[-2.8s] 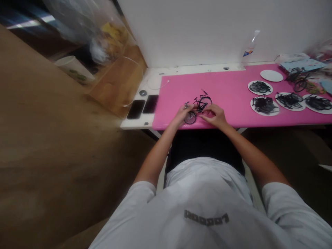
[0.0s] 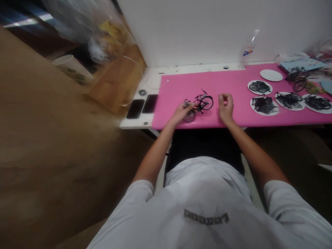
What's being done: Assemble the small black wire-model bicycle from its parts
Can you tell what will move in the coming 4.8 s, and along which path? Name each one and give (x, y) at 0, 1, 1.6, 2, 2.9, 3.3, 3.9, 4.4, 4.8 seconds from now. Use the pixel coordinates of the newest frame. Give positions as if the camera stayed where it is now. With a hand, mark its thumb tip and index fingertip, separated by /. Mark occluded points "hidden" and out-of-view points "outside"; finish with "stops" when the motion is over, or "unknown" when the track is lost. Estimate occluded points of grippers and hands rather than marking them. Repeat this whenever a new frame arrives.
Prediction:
small black model bicycle: (198, 107) (200, 107) (201, 109) (201, 109) (203, 94) (195, 96) (194, 97) (179, 94) (181, 95)
left hand: (195, 103)/(197, 105) (197, 107)/(198, 107) (197, 109)/(200, 108) (197, 108)/(199, 108) (199, 112)/(197, 104) (203, 105)/(203, 105) (199, 105)/(199, 103) (187, 99)/(187, 100) (188, 100)/(188, 101)
right hand: (219, 97)/(219, 96) (206, 107)/(205, 100) (207, 107)/(207, 106) (205, 108)/(206, 107) (217, 97)/(214, 102) (209, 101)/(206, 104) (205, 104)/(203, 106) (206, 110)/(205, 103) (208, 108)/(208, 109)

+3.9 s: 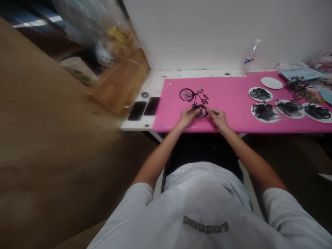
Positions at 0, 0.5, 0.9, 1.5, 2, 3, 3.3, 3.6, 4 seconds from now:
small black model bicycle: (195, 102) (181, 98) (183, 99) (184, 98) (185, 98) (185, 98) (185, 98) (187, 98) (188, 99)
left hand: (200, 109)/(200, 108) (189, 103)/(189, 104) (189, 104)/(189, 105) (190, 104)/(190, 105) (190, 104)/(190, 105) (190, 105)/(190, 106) (191, 105)/(190, 105) (192, 106)/(192, 106) (194, 107)/(193, 107)
right hand: (206, 108)/(204, 111) (207, 115)/(206, 108) (208, 113)/(209, 114) (204, 112)/(207, 97) (204, 111)/(205, 96) (209, 108)/(207, 101) (209, 108)/(206, 102) (213, 105)/(208, 103) (213, 104)/(210, 105)

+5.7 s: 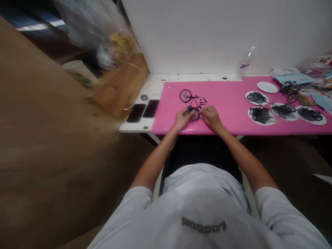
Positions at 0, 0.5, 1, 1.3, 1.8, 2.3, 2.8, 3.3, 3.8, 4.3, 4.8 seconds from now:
small black model bicycle: (191, 103) (191, 103) (191, 103) (191, 103) (190, 102) (190, 102) (190, 103) (191, 104) (191, 103) (187, 102) (184, 100)
right hand: (200, 114)/(198, 114) (201, 114)/(199, 114) (201, 114)/(200, 114) (201, 114)/(201, 114) (200, 114)/(202, 114) (200, 114)/(202, 114) (198, 116)/(200, 115) (199, 116)/(201, 115) (200, 115)/(201, 115) (208, 110)/(204, 109) (206, 116)/(207, 105)

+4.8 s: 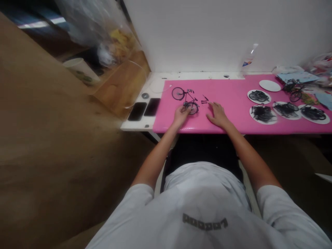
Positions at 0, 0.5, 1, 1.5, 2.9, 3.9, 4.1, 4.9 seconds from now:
small black bicycle rack part: (204, 102) (204, 102) (204, 102) (204, 102) (207, 102) (210, 105) (207, 107) (205, 109)
left hand: (191, 107)/(190, 107) (192, 107)/(190, 107) (193, 107)/(190, 108) (192, 107)/(191, 107) (193, 108)/(191, 108) (191, 105)/(188, 104) (190, 104)/(189, 103) (195, 100)/(194, 103)
right hand: (207, 115)/(208, 103) (207, 114)/(206, 108) (207, 113)/(208, 106) (213, 109)/(209, 102) (209, 108)/(204, 106) (208, 110)/(207, 104) (206, 112)/(205, 106) (202, 112)/(203, 110)

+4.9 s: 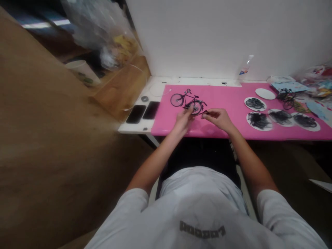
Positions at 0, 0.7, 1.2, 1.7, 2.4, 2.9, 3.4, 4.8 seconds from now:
small black bicycle rack part: (204, 114) (205, 108) (203, 107) (203, 107) (203, 107) (203, 106) (203, 105) hidden
left hand: (194, 105)/(194, 108) (195, 107)/(196, 109) (196, 106)/(197, 109) (195, 106)/(195, 109) (195, 106)/(195, 109) (197, 105)/(197, 109) (197, 105)/(198, 109) (200, 110)/(195, 108)
right hand: (201, 117)/(202, 115) (207, 109)/(204, 112) (204, 112)/(202, 110) (203, 115)/(202, 115) stops

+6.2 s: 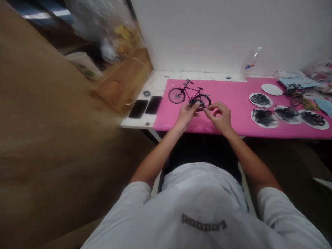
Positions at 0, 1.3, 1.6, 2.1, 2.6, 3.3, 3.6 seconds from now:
small black model bicycle: (190, 97) (185, 98) (183, 101) (186, 103) (186, 103) (187, 103) (189, 104)
left hand: (201, 101)/(199, 103) (199, 104)/(194, 103) (195, 107)/(190, 105) (196, 110)/(192, 108) (196, 110)/(192, 108) (199, 112)/(193, 109) (202, 113)/(195, 110)
right hand: (205, 109)/(206, 110) (219, 100)/(216, 104) (210, 110)/(208, 109) (207, 114)/(205, 111) (212, 111)/(210, 112) (213, 110)/(210, 105) (213, 110)/(209, 108)

